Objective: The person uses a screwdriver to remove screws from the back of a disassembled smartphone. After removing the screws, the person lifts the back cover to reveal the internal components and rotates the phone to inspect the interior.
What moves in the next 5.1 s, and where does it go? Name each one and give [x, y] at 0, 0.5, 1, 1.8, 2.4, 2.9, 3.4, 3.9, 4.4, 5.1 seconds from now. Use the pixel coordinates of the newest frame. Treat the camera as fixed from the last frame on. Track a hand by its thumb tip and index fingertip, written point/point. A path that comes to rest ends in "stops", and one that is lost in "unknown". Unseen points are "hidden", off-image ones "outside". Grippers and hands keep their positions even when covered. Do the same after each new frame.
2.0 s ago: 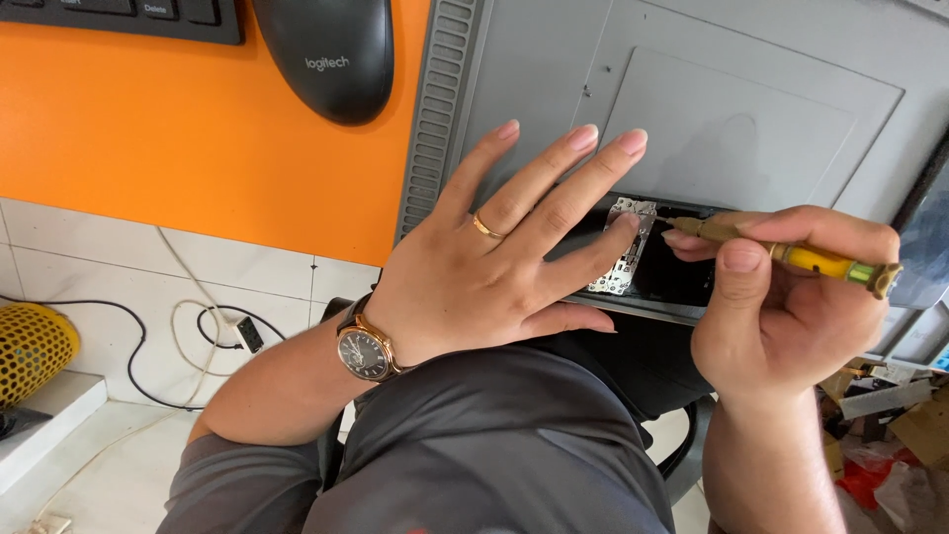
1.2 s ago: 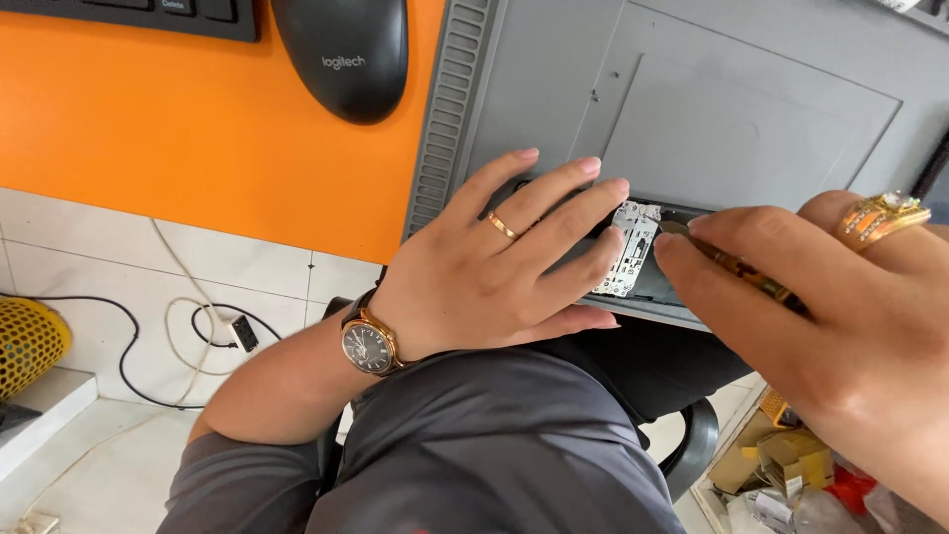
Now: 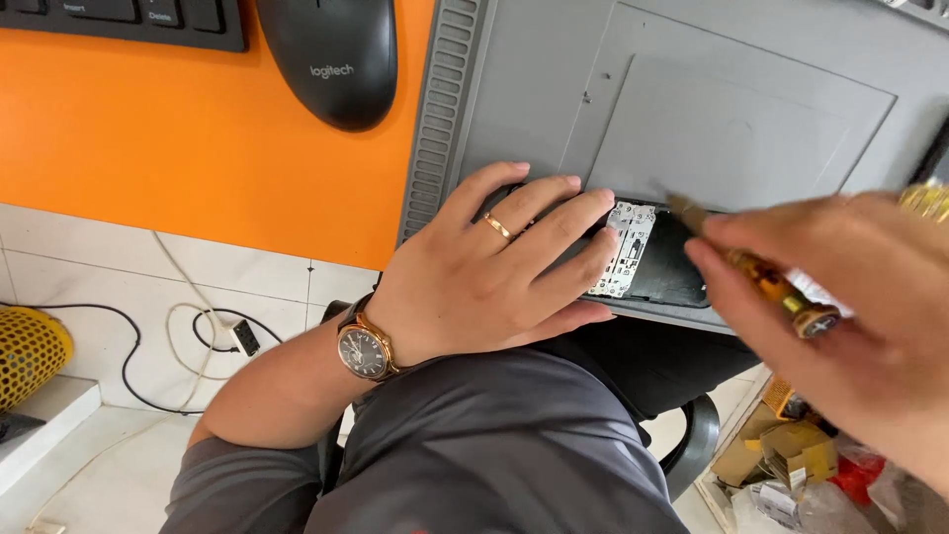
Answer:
gold and yellow precision screwdriver: [746, 264] [770, 80] [818, 237] [689, 384] [688, 386] [696, 358] [671, 316] [670, 341] [674, 349] [678, 355]
left hand: [621, 303]/[601, 235] [615, 334]/[645, 213] [625, 301]/[598, 228] [603, 262]/[594, 228] [600, 262]/[594, 227] [600, 263]/[593, 229] [595, 275]/[593, 244] [592, 278]/[549, 288] [591, 284]/[562, 291] [581, 262]/[566, 286]
right hand: [696, 265]/[699, 218] [723, 68]/[742, 63] [805, 233]/[793, 198] [668, 361]/[671, 355] [664, 366]/[669, 360] [672, 344]/[716, 311] [665, 325]/[703, 336] [659, 354]/[702, 345] [661, 362]/[706, 354] [670, 371]/[715, 366]

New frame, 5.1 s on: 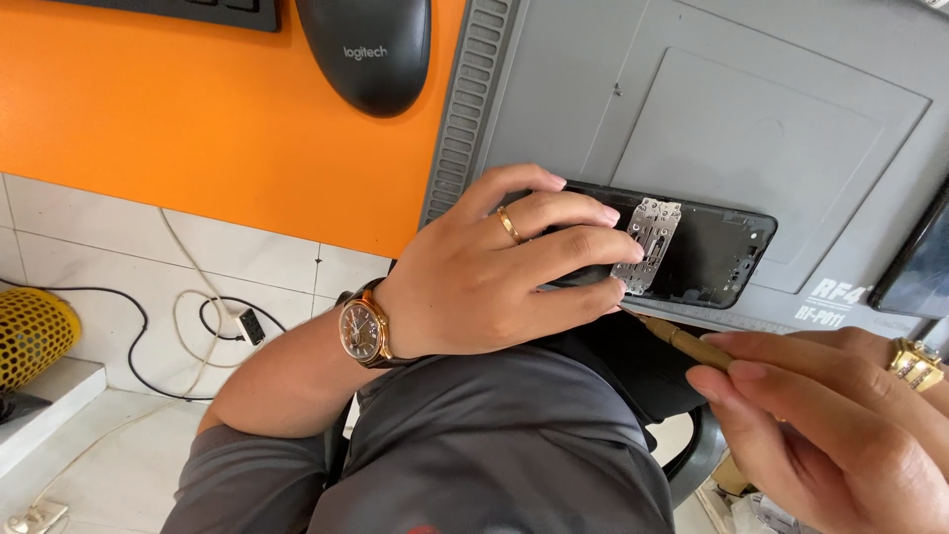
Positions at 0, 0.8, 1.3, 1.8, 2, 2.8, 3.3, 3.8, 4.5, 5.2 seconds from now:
gold and yellow precision screwdriver: [709, 355] [708, 359] [709, 360] [710, 360] [708, 363] [689, 312] [656, 295] [679, 305] [814, 124] [823, 125]
left hand: [615, 257]/[597, 281] [615, 266]/[601, 278] [618, 268]/[604, 268] [620, 269]/[594, 282] [619, 270]/[613, 266] [643, 315]/[609, 251] [638, 302]/[611, 248] [633, 293]/[605, 244] [640, 276]/[615, 240] [611, 228]/[594, 207]
right hand: [699, 371]/[749, 367] [695, 375]/[744, 368] [697, 381]/[743, 373] [691, 379]/[742, 369] [691, 379]/[740, 372] [687, 323]/[725, 332] [709, 289]/[719, 322] [637, 329]/[764, 374] [751, 105]/[795, 114] [790, 111]/[800, 95]

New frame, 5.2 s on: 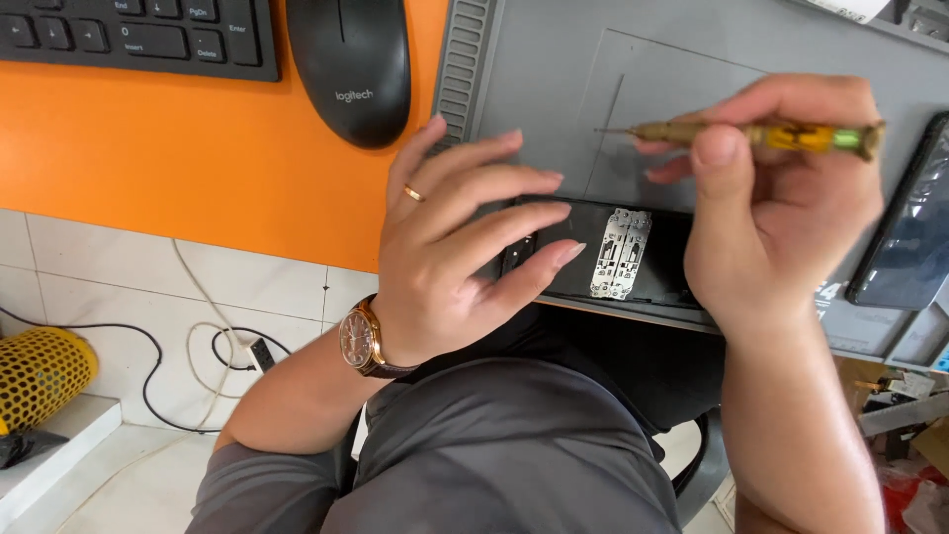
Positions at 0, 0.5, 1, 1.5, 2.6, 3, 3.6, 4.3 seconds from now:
gold and yellow precision screwdriver: [749, 136] [731, 272] [733, 277] [759, 278] [737, 246] [732, 255] [651, 237] [664, 244]
left hand: [576, 237]/[560, 220] [582, 267]/[587, 259] [575, 268]/[584, 267] [591, 276]/[580, 259] [598, 251]/[585, 248] [599, 250]/[583, 248] [584, 252]/[573, 252] [571, 253]/[575, 253]
right hand: [715, 127]/[731, 112] [736, 275]/[722, 256] [732, 281]/[722, 263] [769, 278]/[753, 261] [703, 230]/[720, 224] [691, 238]/[715, 232] [616, 244]/[728, 287] [634, 249]/[751, 306]

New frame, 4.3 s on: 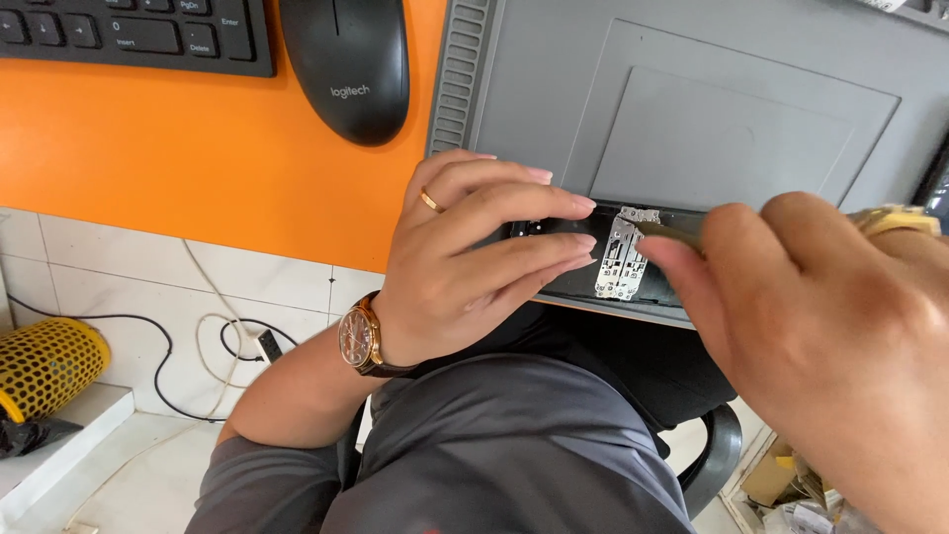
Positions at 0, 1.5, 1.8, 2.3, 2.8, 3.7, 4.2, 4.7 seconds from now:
gold and yellow precision screwdriver: [679, 237] [753, 305] [754, 308] [748, 306] [806, 318] [741, 344] [725, 347] [695, 352]
disassembled black foldable phone: [623, 255] [640, 243] [639, 244] [638, 245] [637, 247] [634, 247] [631, 249] [633, 257]
left hand: [582, 247]/[586, 247] [602, 262]/[604, 259] [598, 263]/[602, 257] [599, 264]/[601, 261] [635, 317]/[616, 232] [554, 207]/[608, 216] [574, 214]/[600, 216] [565, 226]/[600, 224]
right hand: [647, 242]/[770, 302] [754, 315]/[748, 283] [762, 315]/[752, 287] [746, 316]/[741, 284] [796, 316]/[765, 289] [723, 342]/[732, 326] [701, 339]/[712, 324] [751, 326]/[674, 335]

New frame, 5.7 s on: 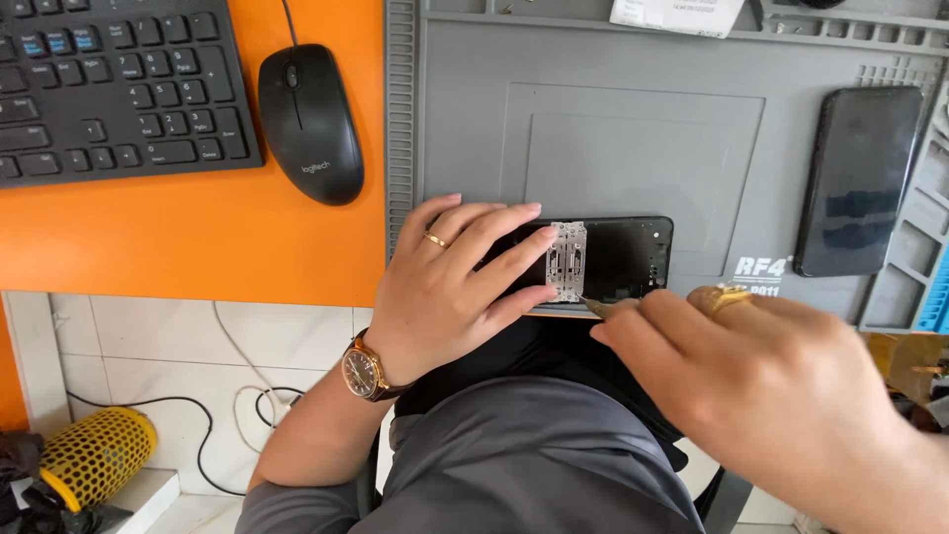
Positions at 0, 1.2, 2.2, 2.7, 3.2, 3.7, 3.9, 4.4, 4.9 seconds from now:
gold and yellow precision screwdriver: [608, 310] [761, 195] stops
disassembled black foldable phone: [565, 261] [566, 233] [621, 203] [607, 270] [621, 217] [622, 269] [632, 262] [639, 283] [549, 242]
left hand: [556, 279]/[546, 236] [539, 233]/[501, 216] [543, 266]/[563, 227] [496, 245]/[480, 271] [571, 290]/[590, 238] [496, 252]/[522, 223] [500, 253]/[514, 232] [559, 344]/[567, 326] [467, 226]/[543, 152]
right hand: [640, 298]/[661, 358] [639, 246]/[657, 229] [671, 250]/[686, 292] [719, 277]/[724, 316] [627, 269]/[646, 279] [740, 281]/[725, 315] [755, 284]/[736, 270] [723, 229]/[748, 190] [573, 310]/[558, 315]

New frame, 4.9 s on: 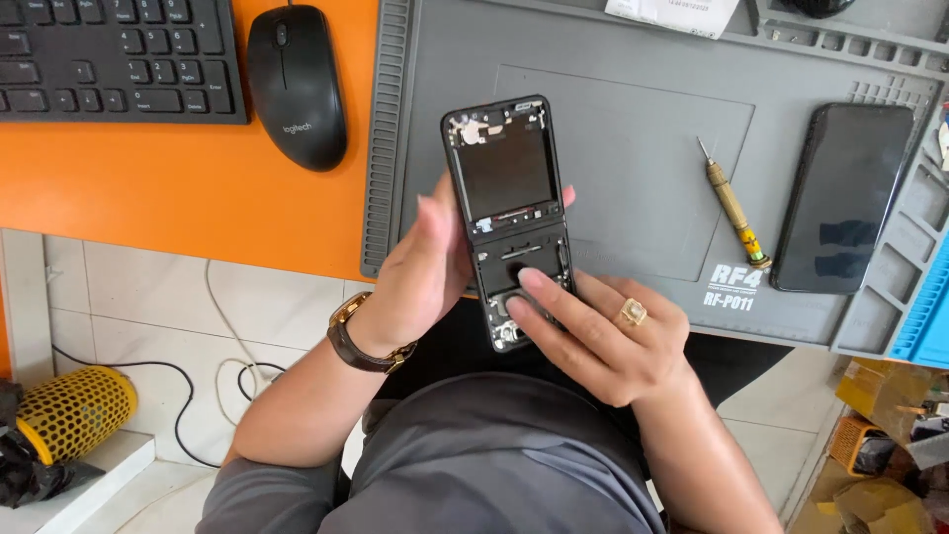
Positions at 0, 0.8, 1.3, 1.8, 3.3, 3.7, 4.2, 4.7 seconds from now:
disassembled black foldable phone: [515, 230] [543, 199] [534, 192] [526, 186] [584, 200] [581, 233] [631, 243] [606, 235]
left hand: [426, 203]/[519, 140] [518, 252]/[546, 194] [519, 257]/[530, 219] [529, 269]/[520, 208] [440, 213]/[498, 172] [432, 283]/[477, 125] [524, 253]/[528, 193] [524, 271]/[532, 200]
right hand: [534, 303]/[519, 306] [548, 292]/[552, 265] [572, 259]/[602, 233] [650, 274]/[657, 213] [704, 230]/[747, 171] [758, 285]/[695, 232] [732, 251]/[721, 211] [686, 252]/[834, 209]

